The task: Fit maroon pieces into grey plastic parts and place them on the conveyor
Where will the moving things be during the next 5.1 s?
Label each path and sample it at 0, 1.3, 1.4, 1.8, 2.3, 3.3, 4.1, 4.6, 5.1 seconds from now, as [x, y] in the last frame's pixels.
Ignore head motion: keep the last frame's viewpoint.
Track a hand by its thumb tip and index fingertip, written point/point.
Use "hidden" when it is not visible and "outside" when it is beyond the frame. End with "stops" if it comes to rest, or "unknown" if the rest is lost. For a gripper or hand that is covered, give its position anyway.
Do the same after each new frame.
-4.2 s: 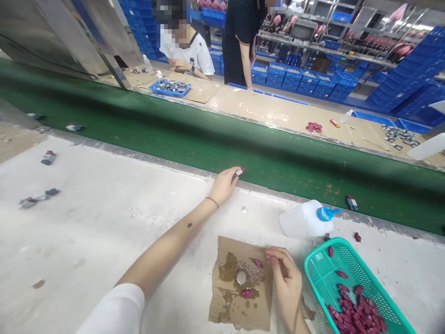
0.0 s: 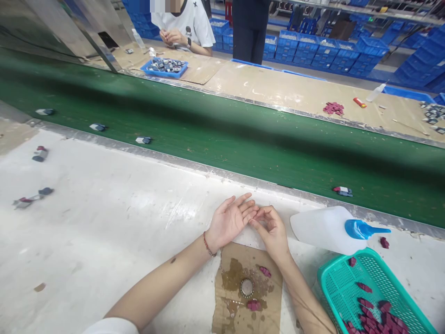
grey plastic part: [143, 140] [143, 140] [143, 140] [143, 140] [143, 140] [143, 140] [143, 140] [143, 140] [251, 171]
left hand: [238, 196]/[250, 193] [238, 197]/[249, 193] [238, 197]/[248, 194] [237, 197]/[246, 195] [238, 196]/[248, 194] [242, 202]/[252, 202] [241, 203]/[248, 201] [256, 194]/[262, 194] [255, 176]/[260, 171]
right hand: [250, 219]/[256, 219] [253, 218]/[255, 222] [253, 218]/[255, 222] [253, 218]/[254, 221] [251, 218]/[256, 219] [249, 218]/[264, 229] [251, 217]/[257, 219] [260, 213]/[266, 218] [261, 212]/[263, 214]

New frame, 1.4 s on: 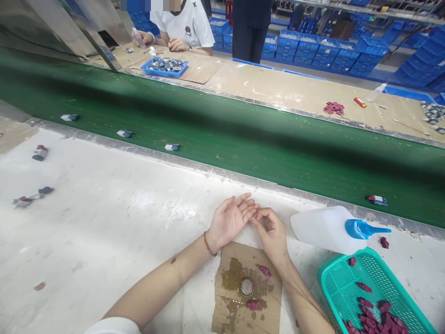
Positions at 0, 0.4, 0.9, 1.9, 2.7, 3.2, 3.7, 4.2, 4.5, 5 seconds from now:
grey plastic part: [172, 148] [172, 148] [172, 148] [172, 148] [172, 148] [172, 148] [252, 171] [221, 198] stops
grey plastic part: [125, 134] [125, 134] [125, 134] [125, 134] [125, 134] [125, 134] [125, 134] [125, 134] [219, 162] [228, 165]
left hand: [238, 197]/[248, 194] [237, 197]/[247, 194] [238, 196]/[248, 194] [242, 202]/[252, 202] [241, 203]/[248, 201] [256, 194]/[262, 194] [255, 176]/[260, 171] [221, 177]/[227, 171] [213, 163]/[217, 158] [223, 161]/[225, 164]
right hand: [253, 218]/[255, 222] [253, 218]/[254, 220] [251, 218]/[256, 218] [249, 218]/[264, 229] [251, 216]/[257, 219] [260, 213]/[266, 218] [261, 212]/[263, 214] [262, 216]/[258, 215] [315, 284]/[302, 279] [365, 310]/[354, 304]

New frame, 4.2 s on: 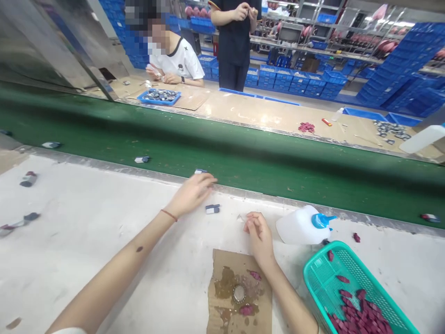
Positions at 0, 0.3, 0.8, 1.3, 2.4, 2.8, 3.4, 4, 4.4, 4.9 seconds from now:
grey plastic part: [201, 172] [206, 175] [214, 176] [229, 238] [223, 253] [227, 260] [223, 261] [222, 265] [208, 213] [214, 197]
maroon piece: hidden hidden hidden [292, 282] [234, 282] [241, 262] [230, 260] [227, 264] [218, 211] [223, 194]
left hand: [210, 189]/[216, 183] [202, 177]/[206, 172] [212, 175]/[214, 177] [233, 240]/[231, 233] [231, 262]/[233, 250] [229, 256]/[235, 269] [228, 254]/[217, 277] [228, 259]/[219, 286] [216, 215]/[217, 207] [232, 183]/[235, 174]
right hand: [247, 220]/[244, 220] [292, 271]/[282, 269] [341, 295]/[334, 293] [297, 281]/[293, 280] [248, 287]/[241, 287] [253, 268]/[250, 269] [245, 268]/[240, 270] [241, 274]/[232, 275] [311, 280]/[304, 274] [318, 300]/[313, 298]

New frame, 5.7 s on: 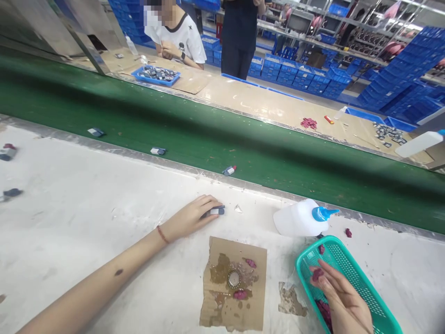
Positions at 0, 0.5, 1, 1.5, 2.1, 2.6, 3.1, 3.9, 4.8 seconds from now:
grey plastic part: [159, 151] [159, 151] [176, 167] [188, 179] [215, 231] [219, 231] [222, 230] [227, 236] [230, 244]
maroon piece: [317, 275] [271, 255] [258, 254] [236, 274] [241, 265] [245, 259] [242, 239] [239, 241] [238, 245]
left hand: [218, 214]/[224, 209] [216, 214]/[221, 210] [188, 162]/[192, 156] [192, 166]/[201, 175] [231, 236]/[230, 229] [226, 229]/[233, 222] [227, 230]/[229, 228] [233, 233]/[229, 242] [234, 239]/[236, 250]
right hand: [316, 272]/[311, 263] [274, 254]/[272, 256] [257, 252]/[255, 251] [240, 275]/[233, 281] [236, 277]/[232, 291] [245, 259]/[244, 260] [244, 240]/[243, 240] [243, 242]/[240, 242] [239, 243]/[234, 247]

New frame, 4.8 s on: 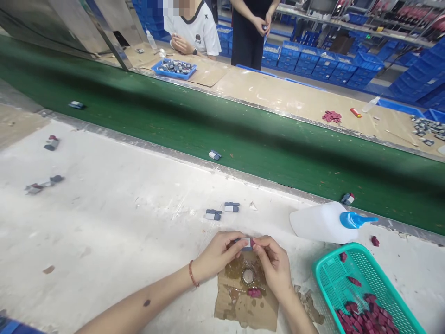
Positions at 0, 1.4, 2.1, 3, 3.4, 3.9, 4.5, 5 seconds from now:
grey plastic part: [247, 244] [384, 215] stops
maroon piece: [253, 244] [392, 220] stops
grey plastic part: [215, 155] [244, 169] [247, 235] [242, 230] [242, 230] [243, 231] [243, 233] [249, 253]
maroon piece: hidden hidden [275, 253] [274, 255] [261, 264] hidden hidden [267, 263]
left hand: [251, 239]/[251, 250] [246, 165]/[248, 169] [250, 237]/[247, 230] [246, 236]/[243, 224] [247, 238]/[246, 223] [246, 236]/[249, 225] [245, 235]/[251, 229] [249, 255]/[259, 252]

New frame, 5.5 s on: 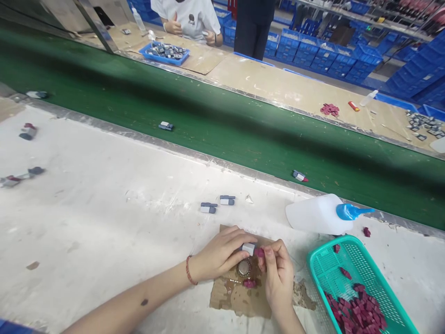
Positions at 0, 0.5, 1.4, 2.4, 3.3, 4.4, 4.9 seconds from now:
grey plastic part: [248, 249] [249, 250] [239, 231] [217, 188] [213, 159] [237, 251] [239, 254]
maroon piece: [259, 252] [258, 252] [283, 251] stops
grey plastic part: [166, 126] [166, 126] [166, 126] [166, 126] [225, 161] [217, 177] [217, 177]
maroon piece: hidden hidden hidden [346, 250] hidden [247, 253] [245, 252]
left hand: [248, 253]/[256, 245] [250, 254]/[258, 244] [240, 236]/[245, 224] [217, 191]/[225, 184] [220, 162]/[219, 161] [239, 255]/[251, 246] [238, 257]/[253, 246]
right hand: [268, 244]/[264, 259] [266, 246]/[261, 261] [321, 268]/[317, 262] [344, 250]/[341, 245] [245, 267]/[251, 287] [251, 245]/[253, 259] [245, 246]/[247, 261]

